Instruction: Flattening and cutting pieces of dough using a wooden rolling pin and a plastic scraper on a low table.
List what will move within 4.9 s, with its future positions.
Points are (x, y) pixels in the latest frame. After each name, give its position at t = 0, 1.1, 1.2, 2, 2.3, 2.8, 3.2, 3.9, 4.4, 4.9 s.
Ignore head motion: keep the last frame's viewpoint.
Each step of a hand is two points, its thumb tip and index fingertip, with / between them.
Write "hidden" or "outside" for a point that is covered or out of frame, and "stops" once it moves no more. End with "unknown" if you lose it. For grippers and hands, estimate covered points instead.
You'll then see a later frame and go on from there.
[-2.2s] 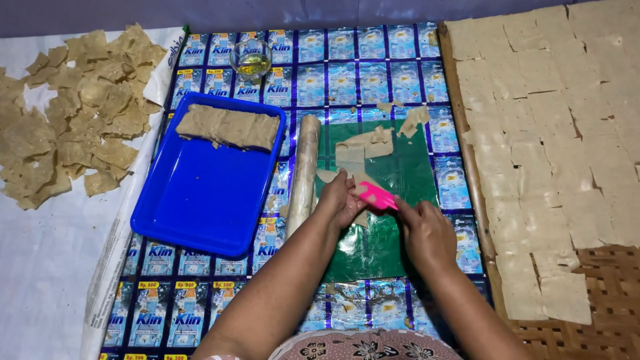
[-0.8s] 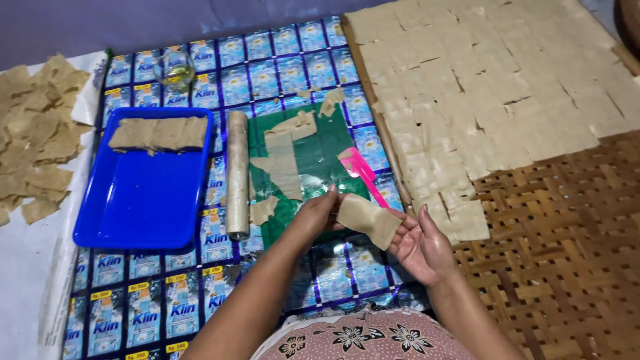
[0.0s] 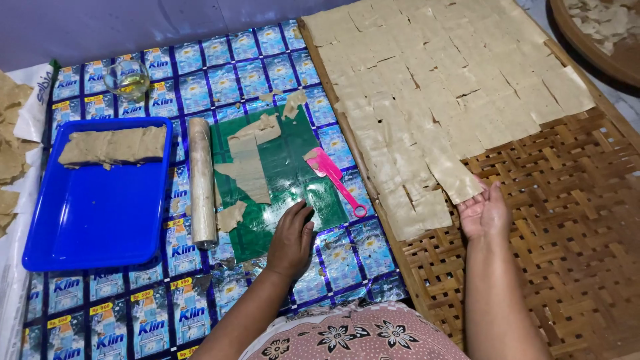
pink plastic scraper: (333, 177) (333, 177) (333, 177) (303, 207) (267, 215) (284, 169) (273, 208) (282, 148) (249, 243) (247, 154)
thin rectangular cut piece of dough: (456, 180) (456, 189) (462, 211) stops
leftover beige dough sheet: (248, 158) (248, 158) (248, 158) (248, 158) (256, 172) (269, 145) (255, 157) (262, 139) (267, 138) (269, 139)
left hand: (312, 224)/(310, 209) (311, 223)/(310, 209) (312, 224)/(310, 209) (222, 246)/(219, 225) stops
right hand: (499, 185)/(471, 178) (494, 194)/(475, 195) (491, 198)/(478, 199) (337, 214)/(324, 198) (295, 215)/(287, 205) (301, 165)/(294, 168) (323, 217)/(301, 203) (307, 154)/(298, 145) (305, 251)/(279, 232) (281, 171)/(269, 152)

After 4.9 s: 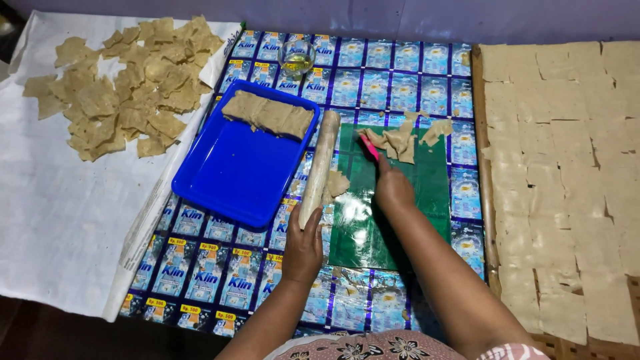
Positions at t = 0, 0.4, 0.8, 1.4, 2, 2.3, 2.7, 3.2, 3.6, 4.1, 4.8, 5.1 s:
pink plastic scraper: (373, 152) (418, 169) (432, 146) (441, 137) (405, 158) (433, 151) (431, 182) (424, 153) (420, 155) (431, 143) (373, 230) (379, 239)
wooden rolling pin: (319, 170) (323, 173) (335, 161) (312, 156) (312, 156) (312, 156) (312, 156) (312, 156) (312, 156) (312, 156) (321, 161) (361, 165)
leftover beige dough sheet: (392, 143) (395, 139) (395, 139) (395, 139) (387, 147) (390, 144) (395, 147) (389, 140) (397, 138) (411, 130) (401, 131) (401, 131)
left hand: (321, 228)/(322, 207) (322, 231)/(323, 207) (327, 207)/(325, 190) (323, 197)/(337, 171) (337, 188)/(338, 182) (357, 165)/(359, 159) (393, 158)/(391, 140) (373, 151)/(371, 137) (382, 154)/(389, 144) (406, 156)/(402, 128) (324, 178)/(312, 146) (344, 176)/(347, 139)
right hand: (387, 176)/(382, 154) (424, 186)/(423, 176) (445, 159)/(447, 148) (454, 149)/(450, 139) (427, 176)/(405, 163) (442, 178)/(440, 158) (440, 209)/(436, 189) (430, 185)/(421, 161) (425, 186)/(418, 166) (439, 173)/(442, 146) (399, 255)/(383, 230) (448, 179)/(440, 152)

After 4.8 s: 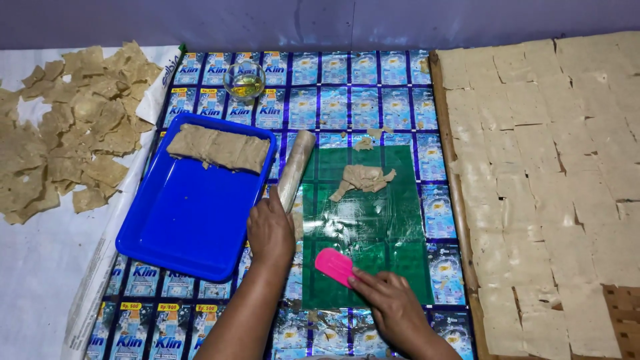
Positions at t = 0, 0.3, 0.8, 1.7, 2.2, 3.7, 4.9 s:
pink plastic scraper: (345, 272) (354, 289) stops
wooden rolling pin: (287, 190) (328, 196) (363, 176) (364, 187) (364, 165) (365, 175) (429, 177)
left hand: (288, 216)/(270, 184) (306, 220)/(304, 182) (358, 158)/(348, 136) (344, 171)/(336, 149) (335, 125)/(328, 104) (330, 150)/(324, 121) (372, 203)/(369, 197)
right hand: (376, 295)/(355, 272) (415, 220)/(403, 195) (386, 151)/(390, 141) (380, 174)/(399, 148) (373, 129)/(386, 105) (382, 142)/(391, 121) (447, 221)/(470, 192)

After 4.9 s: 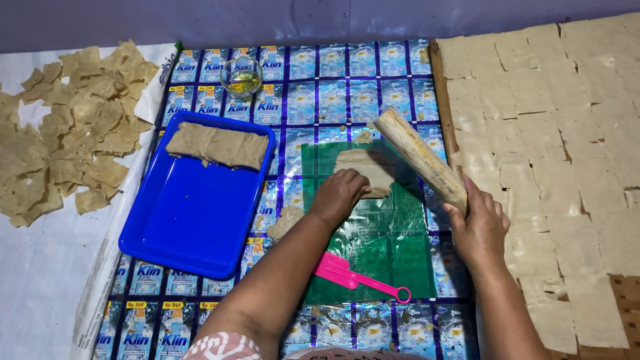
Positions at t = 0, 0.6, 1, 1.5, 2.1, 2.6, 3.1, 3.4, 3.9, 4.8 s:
wooden rolling pin: (427, 165) (368, 186) (365, 186) (362, 182) (361, 208) (361, 181) (361, 189) (355, 195) (351, 216) (358, 184)
leftover beige dough sheet: (364, 172) (362, 174) (362, 174) (362, 174) (362, 174) (362, 174) (359, 192) (356, 188) (358, 193) (351, 203)
left hand: (369, 192)/(365, 187) (336, 175)/(336, 154) (334, 178)/(329, 160) (328, 161)/(321, 139) (326, 217)/(320, 191) (327, 162)/(317, 145) (343, 189)/(335, 167) (335, 217)/(330, 188) (330, 234)/(328, 204) (329, 167)/(326, 149)
right hand: (445, 208)/(468, 178) (395, 201)/(392, 170) (387, 190)/(390, 165) (381, 162)/(389, 138) (387, 222)/(399, 188) (378, 159)/(391, 136) (360, 171)/(356, 157) (355, 173)/(354, 155) (366, 197)/(373, 195) (384, 170)/(393, 144)

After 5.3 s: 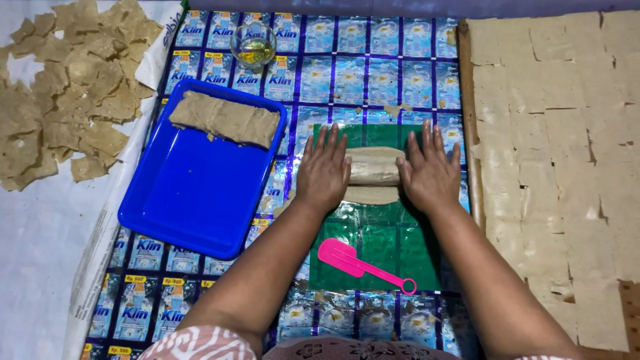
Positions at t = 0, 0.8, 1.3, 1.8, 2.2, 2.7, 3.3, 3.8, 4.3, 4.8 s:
wooden rolling pin: (377, 172) (380, 191) (378, 207) (378, 200) (383, 235) (382, 204) (379, 164) (379, 183) (382, 221) (391, 233)
left hand: (346, 163)/(341, 138) (341, 167)/(337, 140) (345, 201)/(338, 174) (348, 189)/(338, 166) (344, 257)/(339, 224) (355, 196)/(344, 167) (349, 115)/(336, 92) (347, 159)/(336, 127) (351, 232)/(344, 201) (354, 252)/(350, 218)
right hand: (399, 164)/(411, 136) (406, 158)/(412, 136) (406, 195)/(415, 167) (406, 181)/(421, 156) (406, 253)/(432, 220) (406, 192)/(427, 165) (416, 110)/(421, 94) (401, 152)/(404, 125) (405, 223)/(413, 192) (411, 258)/(425, 227)

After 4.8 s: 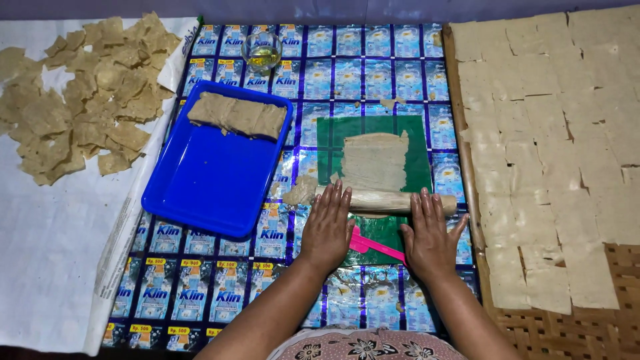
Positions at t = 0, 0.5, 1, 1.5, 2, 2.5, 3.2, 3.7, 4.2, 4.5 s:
pink plastic scraper: (369, 244) (369, 244) (369, 244) (369, 244) (369, 244) (369, 244) (357, 235) (373, 242) (443, 192) (432, 192)
wooden rolling pin: (385, 201) (376, 159) (376, 154) (383, 185) (377, 159) (371, 129) (366, 156) (321, 162) (315, 163) (316, 164)
left hand: (353, 220)/(347, 189) (353, 136)/(342, 114) (355, 132)/(341, 105) (347, 198)/(350, 167) (358, 161)/(345, 131) (349, 96)/(334, 76) (340, 179)/(334, 153) (311, 197)/(292, 179) (306, 204)/(290, 185) (306, 205)/(290, 186)
right hand: (404, 225)/(415, 194) (396, 140)/(405, 118) (392, 133)/(398, 109) (393, 206)/(409, 173) (393, 153)/(402, 128) (387, 87)/(391, 67) (363, 245)/(361, 230) (381, 259)/(370, 234) (434, 194)/(441, 195) (424, 195)/(430, 195)

